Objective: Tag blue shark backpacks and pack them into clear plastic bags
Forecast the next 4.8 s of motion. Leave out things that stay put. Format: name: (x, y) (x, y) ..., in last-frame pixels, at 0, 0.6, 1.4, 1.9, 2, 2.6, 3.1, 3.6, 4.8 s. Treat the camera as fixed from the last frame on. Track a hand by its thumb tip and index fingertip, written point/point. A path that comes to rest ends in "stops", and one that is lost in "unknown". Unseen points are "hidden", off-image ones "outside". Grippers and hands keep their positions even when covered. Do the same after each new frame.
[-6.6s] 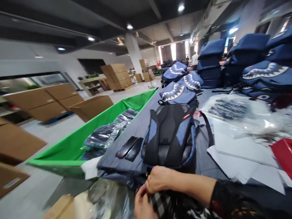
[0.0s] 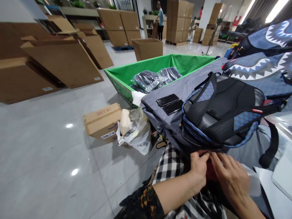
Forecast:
translucent white wrapping sheet: (246, 178) (248, 179) (248, 179) (252, 181) (252, 182) (223, 171) (229, 176) (232, 168) hidden
red hang tag: (211, 170) (212, 168) (214, 178) (213, 172) (215, 173) (213, 176) (228, 184) (224, 182) hidden
left hand: (213, 150)/(211, 151) (213, 153)/(208, 149) (217, 162)/(211, 154) (211, 152)/(213, 163) (213, 152)/(216, 162) (210, 154)/(213, 153) (223, 159)/(219, 153) (225, 158)/(221, 155) unknown
right hand: (217, 159)/(211, 152) (220, 153)/(221, 151) (218, 154)/(217, 156) (219, 153)/(218, 157) (221, 156)/(216, 156) (221, 153)/(220, 156) (222, 155)/(219, 156) (232, 170)/(230, 159) outside

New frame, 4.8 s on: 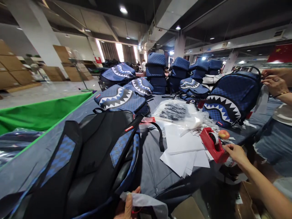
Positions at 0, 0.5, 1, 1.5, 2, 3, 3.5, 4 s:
blue checkered shark backpack: (89, 164) (89, 164) (89, 164) (89, 164) (89, 164) (114, 155) (122, 152) (115, 156)
translucent white wrapping sheet: hidden (151, 209) (145, 214) (142, 214) (144, 213) hidden hidden hidden
right hand: (224, 146)/(225, 149) (182, 168)/(184, 175) (128, 192)/(134, 190) (130, 187)/(137, 188) (130, 192)/(136, 191) unknown

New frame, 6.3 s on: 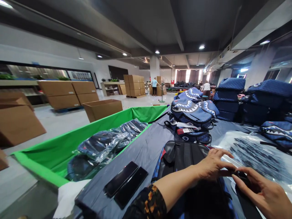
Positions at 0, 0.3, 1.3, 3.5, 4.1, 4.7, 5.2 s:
blue checkered shark backpack: (194, 186) (198, 191) (194, 183) (194, 179) (192, 199) (194, 199) (195, 187)
left hand: (232, 176)/(235, 168) (207, 154)/(212, 153) (204, 168)/(198, 147) unknown

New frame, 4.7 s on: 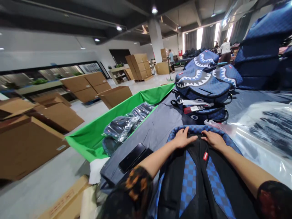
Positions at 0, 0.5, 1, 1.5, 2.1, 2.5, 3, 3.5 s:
blue checkered shark backpack: (203, 176) (205, 166) (201, 171) (199, 175) (200, 176) (200, 178) (202, 184) (197, 172)
left hand: (198, 139)/(190, 130) (205, 151)/(195, 137) (194, 139)/(192, 131) (208, 216)/(201, 205) (198, 189)/(203, 167) (199, 201)/(196, 168) (211, 176)/(207, 154) (208, 180)/(206, 157)
right hand: (202, 135)/(202, 132) (212, 128)/(212, 125) (205, 143)/(203, 135) (193, 159)/(192, 150) outside (199, 205)/(194, 200) (220, 156)/(214, 153) (241, 142)/(247, 148)

